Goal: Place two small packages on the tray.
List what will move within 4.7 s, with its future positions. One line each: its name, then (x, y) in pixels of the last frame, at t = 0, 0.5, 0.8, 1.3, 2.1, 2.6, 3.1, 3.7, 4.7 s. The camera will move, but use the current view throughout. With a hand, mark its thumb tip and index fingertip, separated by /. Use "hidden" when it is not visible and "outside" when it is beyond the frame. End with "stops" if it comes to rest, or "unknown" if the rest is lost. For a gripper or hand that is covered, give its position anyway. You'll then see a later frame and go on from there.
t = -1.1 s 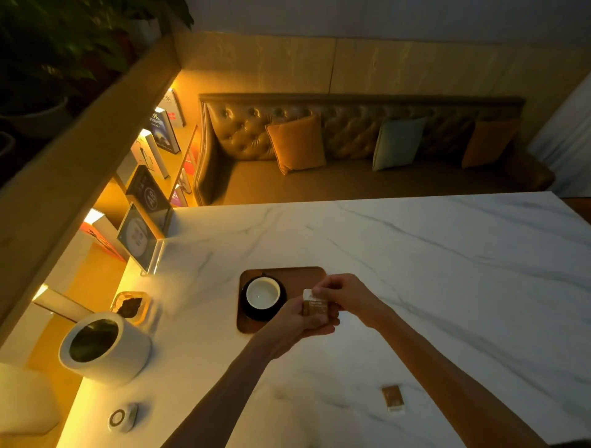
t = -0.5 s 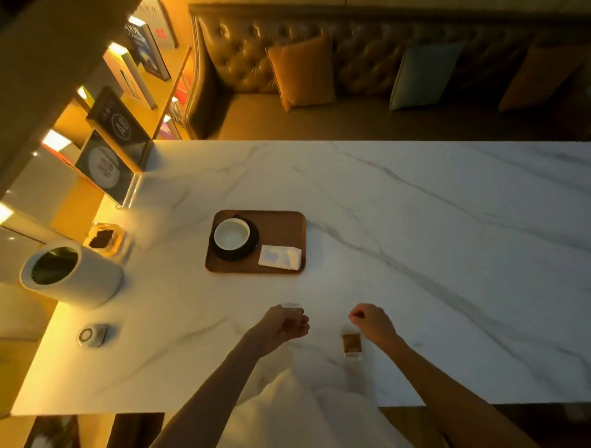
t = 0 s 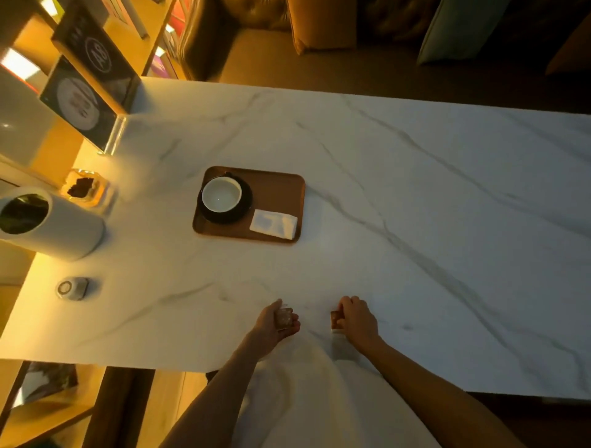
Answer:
small brown and white packet: (284, 317) (279, 287) (276, 263) (268, 252) (273, 253) (279, 249) (289, 258) (286, 261) (271, 226)
small brown and white packet: (337, 322) (291, 278) (282, 258) (271, 251) (274, 253) (280, 249) (290, 258) (287, 261) (271, 225)
left hand: (283, 302)/(293, 313) (268, 270)/(294, 278) (257, 250)/(289, 249) (272, 253)/(282, 247) (280, 251)/(290, 246) (286, 253)/(279, 241) (285, 256)/(281, 241) (283, 260)/(280, 245) (259, 230)/(258, 228)
right hand: (342, 320)/(343, 311) (298, 273)/(302, 267) (286, 259)/(294, 255) (281, 261)/(290, 245) (265, 286)/(266, 241) (279, 274)/(276, 233) (295, 241)/(294, 226) (297, 242)/(287, 232) (290, 222)/(290, 216)

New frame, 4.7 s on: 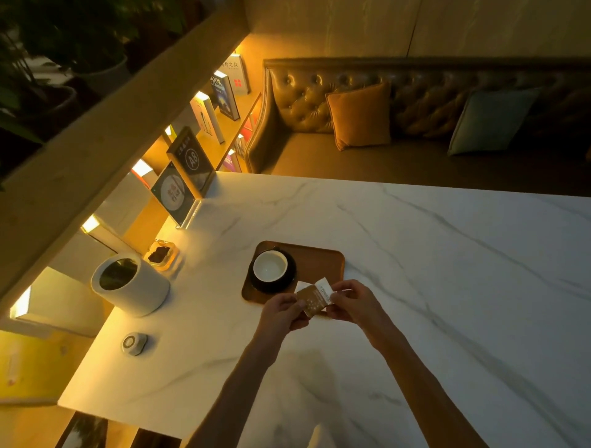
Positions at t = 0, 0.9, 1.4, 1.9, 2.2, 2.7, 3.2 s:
small brown and white packet: (314, 297) (324, 262) stops
small brown and white packet: (315, 297) (324, 262) stops
left hand: (304, 301)/(303, 299) (318, 262)/(316, 258) (315, 271)/(321, 256) stops
right hand: (331, 295)/(332, 289) (335, 266)/(335, 267) (326, 268)/(329, 260) (327, 268)/(329, 261) (326, 273)/(329, 265) stops

